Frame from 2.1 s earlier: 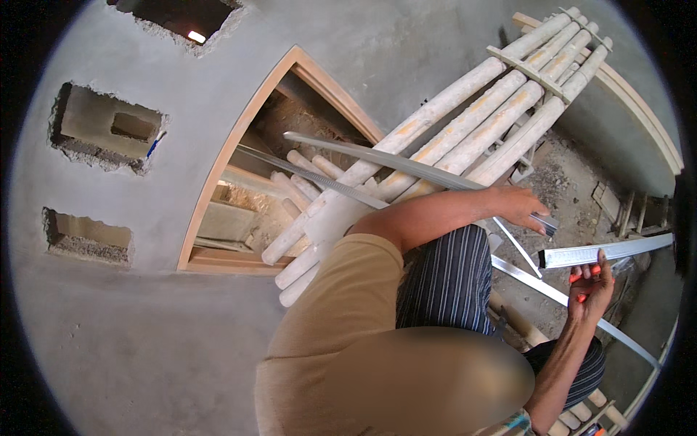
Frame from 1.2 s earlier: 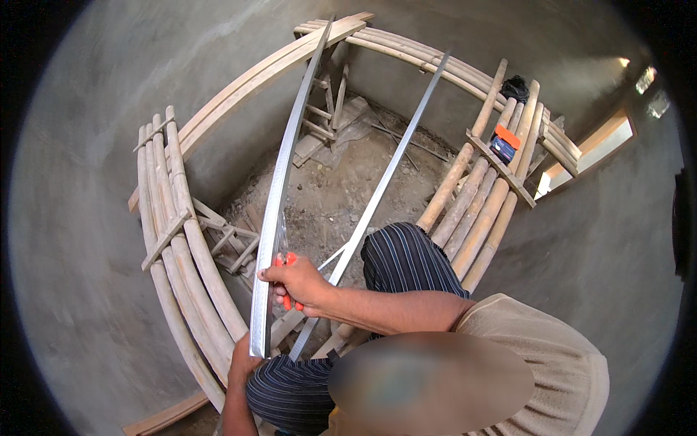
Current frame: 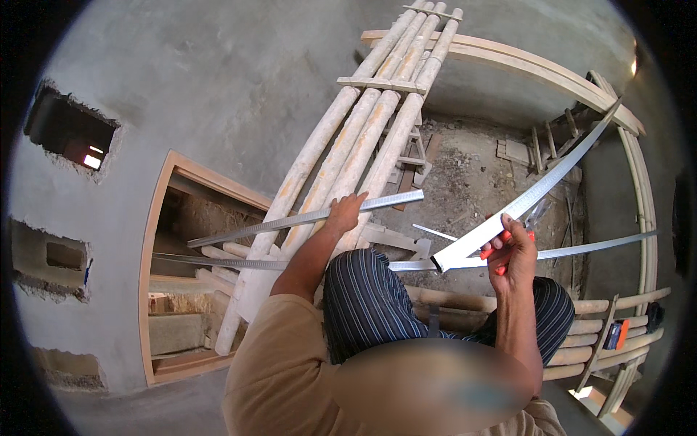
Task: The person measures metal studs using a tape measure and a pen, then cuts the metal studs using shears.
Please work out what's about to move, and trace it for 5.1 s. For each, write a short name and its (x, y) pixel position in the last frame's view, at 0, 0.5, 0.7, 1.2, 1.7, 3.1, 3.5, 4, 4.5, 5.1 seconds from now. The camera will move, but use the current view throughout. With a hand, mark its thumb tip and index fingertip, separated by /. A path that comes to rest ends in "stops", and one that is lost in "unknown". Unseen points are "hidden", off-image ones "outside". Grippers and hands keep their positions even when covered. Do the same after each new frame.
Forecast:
long metal stud: (528, 199) (527, 186) (534, 177) (538, 188) (539, 162) (475, 114) (485, 123) (454, 129) stops
short metal stud: (305, 218) (314, 221) (313, 221) (304, 216) (330, 217) (330, 217) (330, 217) (315, 217) (342, 203) (386, 194)
orange-handled shears: (521, 238) (513, 231) (514, 229) (513, 234) (508, 226) (510, 245) (506, 245) (505, 246) (500, 246) (556, 228)
left hand: (357, 213)/(365, 192) (344, 222)/(353, 208) (346, 226)/(353, 207) (351, 226)/(353, 198) (470, 178)/(469, 194) (333, 163)/(332, 156) (346, 176)/(347, 162) (366, 226)/(364, 210) (393, 199)/(394, 179) (522, 183)/(523, 170)
right hand: (507, 217)/(507, 222) (498, 215)/(505, 226) (497, 213)/(504, 223) (505, 214)/(504, 221) (492, 211)/(492, 220) (490, 238)/(493, 231) (486, 240)/(491, 237) (481, 243)/(487, 233) (479, 239)/(485, 231) (532, 211)/(531, 202)

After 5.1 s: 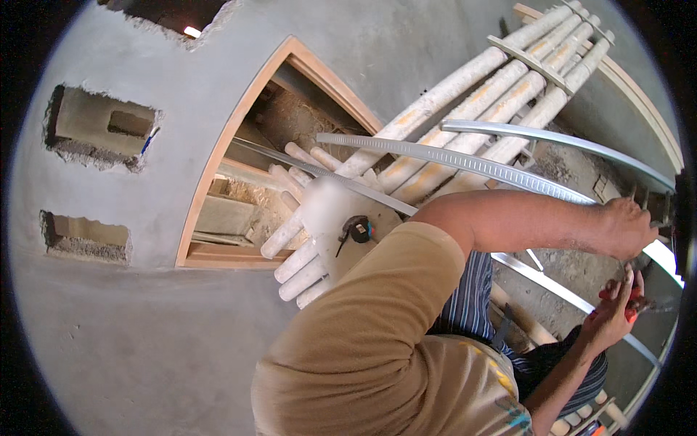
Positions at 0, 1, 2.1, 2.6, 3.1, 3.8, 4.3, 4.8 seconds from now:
short metal stud: (523, 180) (667, 274) hidden hidden hidden hidden hidden hidden
orange-handled shears: (634, 306) hidden (645, 315) (635, 297) hidden hidden (625, 368) (623, 368)
right hand: (627, 277)/(629, 267) (570, 256)/(575, 238) (653, 293)/(646, 298) (636, 269)/(635, 277) unknown

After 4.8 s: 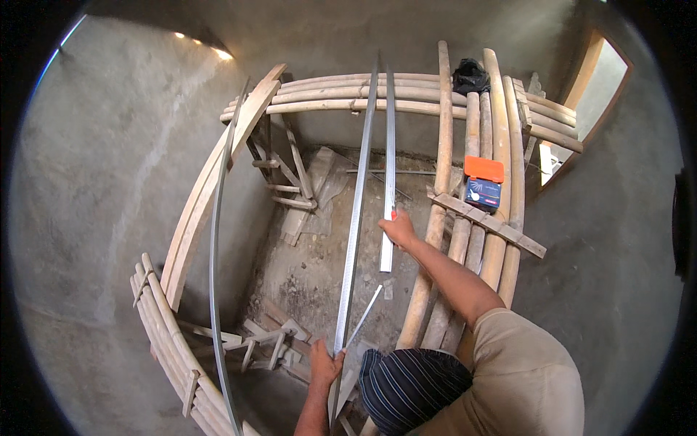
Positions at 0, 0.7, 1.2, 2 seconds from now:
short metal stud: (390, 169) (391, 155) (390, 156) (411, 150)
orange-handled shears: (394, 215) (406, 194) (413, 189) (424, 180)
left hand: (344, 351)/(324, 337) (235, 376)/(225, 375) (271, 381)/(264, 382) (330, 336)/(321, 328)
right hand: (381, 222)/(385, 221) (391, 202)/(397, 203) (387, 189)/(396, 190) (411, 190)/(423, 185)

